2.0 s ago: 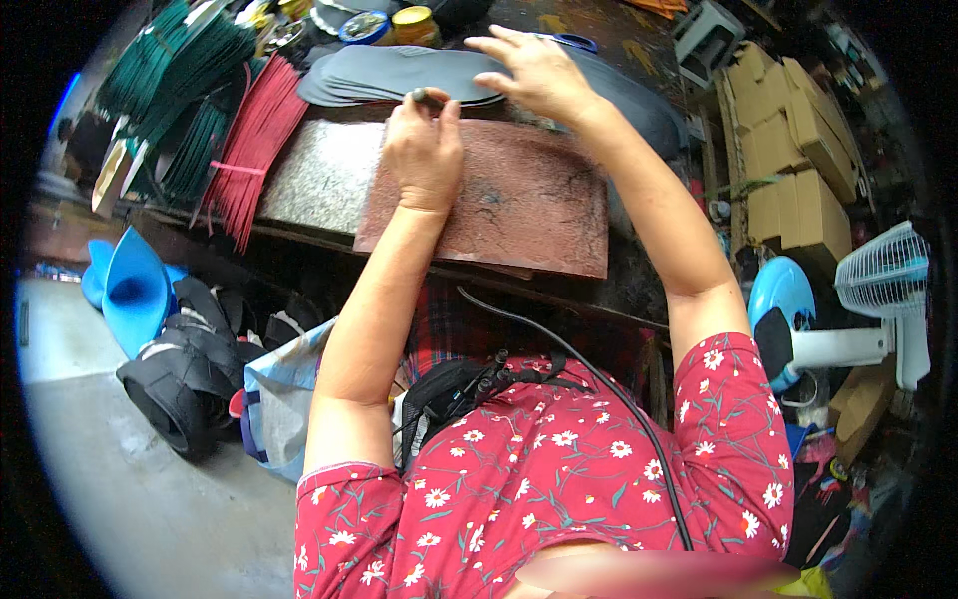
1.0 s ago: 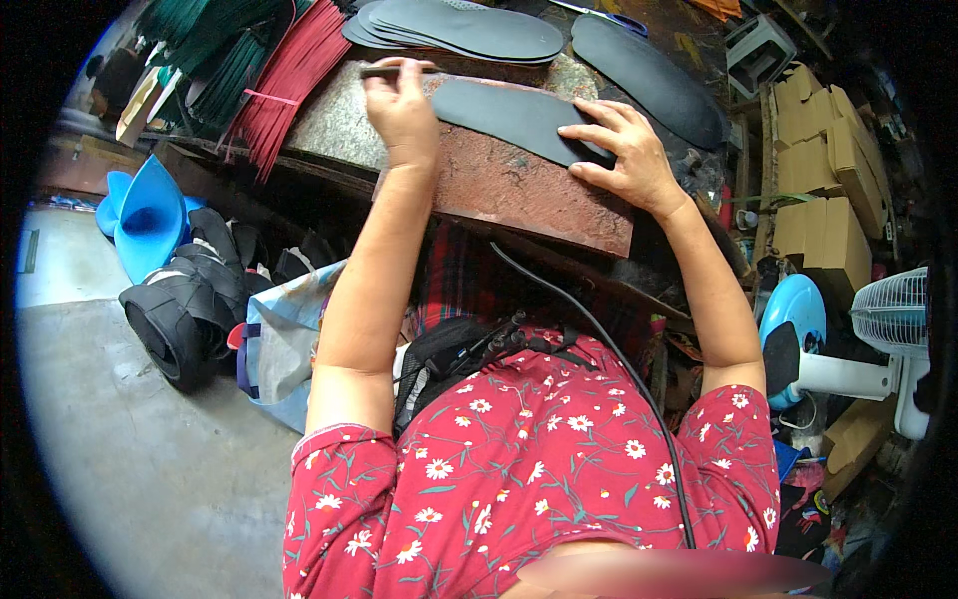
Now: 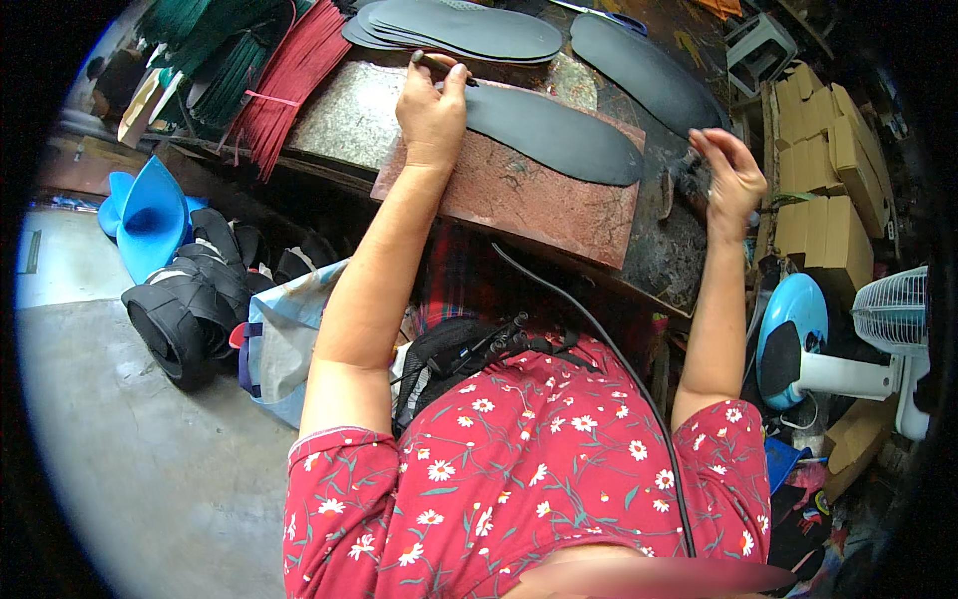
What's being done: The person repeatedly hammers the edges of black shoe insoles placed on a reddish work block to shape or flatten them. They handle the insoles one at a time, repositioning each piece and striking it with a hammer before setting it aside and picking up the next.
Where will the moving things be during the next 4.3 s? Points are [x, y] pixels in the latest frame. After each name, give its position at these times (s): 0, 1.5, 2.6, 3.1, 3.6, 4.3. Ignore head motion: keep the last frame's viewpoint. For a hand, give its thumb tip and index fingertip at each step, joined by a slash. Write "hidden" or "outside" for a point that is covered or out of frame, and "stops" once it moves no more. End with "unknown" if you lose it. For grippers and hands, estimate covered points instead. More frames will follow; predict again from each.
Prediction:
claw hammer: [689, 180] [623, 96] [651, 90] [645, 98] [652, 100] [638, 120]
metal hole punch: [443, 67] [490, 69] [500, 68] [515, 73] [531, 74] [477, 51]
left hand: [458, 67]/[453, 65] [504, 68]/[496, 66] [523, 69]/[517, 67] [538, 74]/[531, 70] [553, 81]/[543, 76] [508, 45]/[507, 43]
right hand: [705, 140]/[703, 131] [638, 125]/[646, 100] [655, 125]/[667, 100] [653, 128]/[665, 103] [661, 135]/[673, 108] [650, 150]/[661, 127]

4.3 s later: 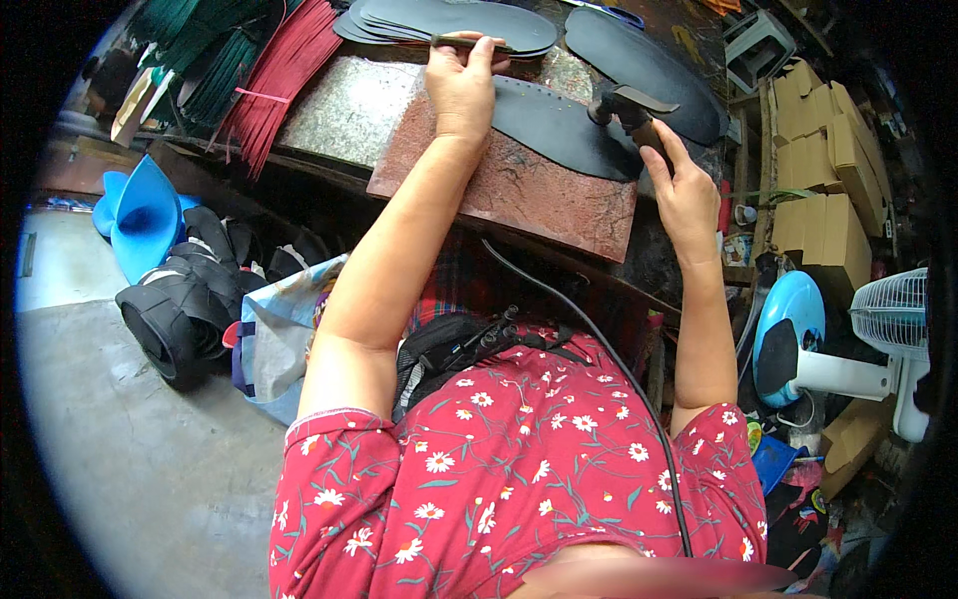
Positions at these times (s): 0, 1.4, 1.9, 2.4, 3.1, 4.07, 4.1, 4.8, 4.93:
claw hammer: [635, 115] [617, 98] [620, 101] [619, 99] [634, 100] [740, 62] [734, 58] [639, 79] [641, 95]
metal hole punch: [470, 45] [487, 60] [439, 22] [489, 64] [489, 62] [538, 61] [547, 65] [566, 76] [537, 67]
left hand: [501, 38]/[501, 37] [500, 56]/[493, 54] [453, 12]/[447, 17] [507, 62]/[501, 60] [509, 58]/[505, 56] [547, 74]/[538, 64] [552, 77]/[544, 67] [567, 86]/[558, 71] [552, 70]/[541, 61]
right hand: [647, 146]/[658, 122] [629, 124]/[640, 97] [632, 133]/[641, 110] [630, 128]/[639, 106] [645, 129]/[653, 110] [696, 114]/[710, 69] [694, 115]/[707, 67] [659, 122]/[669, 91] [650, 128]/[657, 108]

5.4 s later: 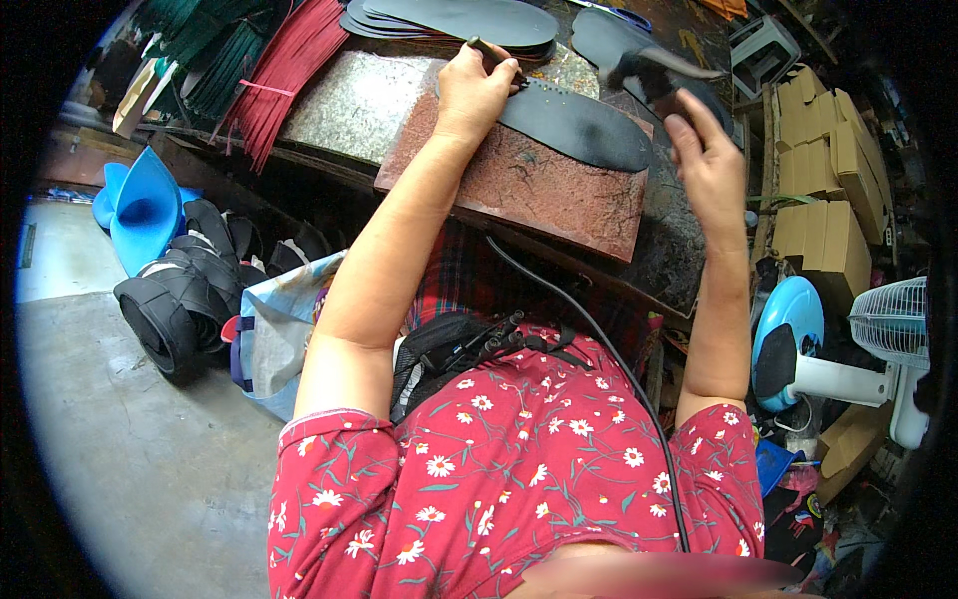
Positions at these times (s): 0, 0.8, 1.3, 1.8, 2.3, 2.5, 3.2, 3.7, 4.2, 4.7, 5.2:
claw hammer: [657, 79] [638, 81] [633, 75] [630, 76] [708, 51] [631, 106] [636, 110] [697, 42] [647, 80] stops
metal hole punch: [498, 61] [492, 59] [541, 60] [557, 70] [516, 61] [530, 65] [480, 43] [501, 58] [506, 57] [506, 56] [542, 61]
left hand: [509, 59]/[502, 58] [513, 57]/[509, 55] [537, 67]/[527, 58] [557, 80]/[548, 67] [530, 62]/[526, 58] [545, 71]/[536, 64] [503, 39]/[503, 38] [516, 63]/[507, 56] [521, 58]/[515, 56] [531, 59]/[524, 57] [553, 71]/[540, 57]
right hand: [672, 118]/[679, 90] [647, 112]/[657, 95] [643, 115]/[657, 86] [656, 116]/[671, 85] [705, 119]/[717, 81] [648, 132]/[656, 109] [650, 138]/[660, 117] [698, 110]/[709, 71] [662, 118]/[671, 92] [654, 123]/[663, 99] [650, 116]/[660, 91]

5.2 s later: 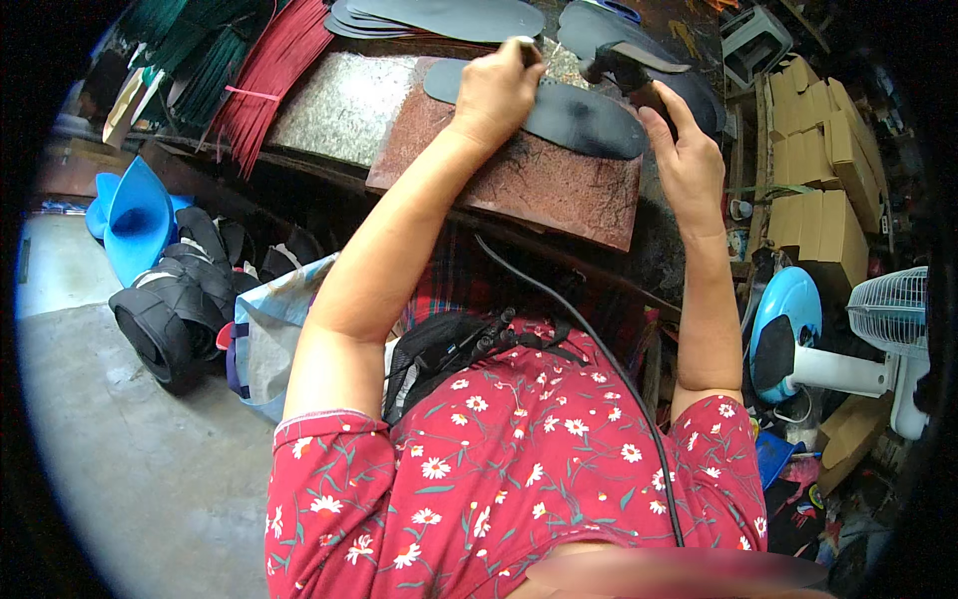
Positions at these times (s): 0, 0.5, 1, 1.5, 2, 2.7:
claw hammer: [632, 75] [651, 59] [630, 80] [625, 75] [640, 56] [686, 152]
metal hole punch: [530, 55] [491, 52] [493, 52] [506, 54] [485, 52] [478, 49]
left hand: [541, 66]/[528, 51] [509, 58]/[497, 53] [505, 51]/[501, 50] [523, 55]/[511, 47] [497, 52]/[490, 51] [493, 45]/[490, 46]
right hand: [640, 109]/[651, 83] [667, 103]/[673, 73] [645, 111]/[651, 89] [633, 109]/[641, 85] [653, 96]/[658, 69] [689, 177]/[702, 154]

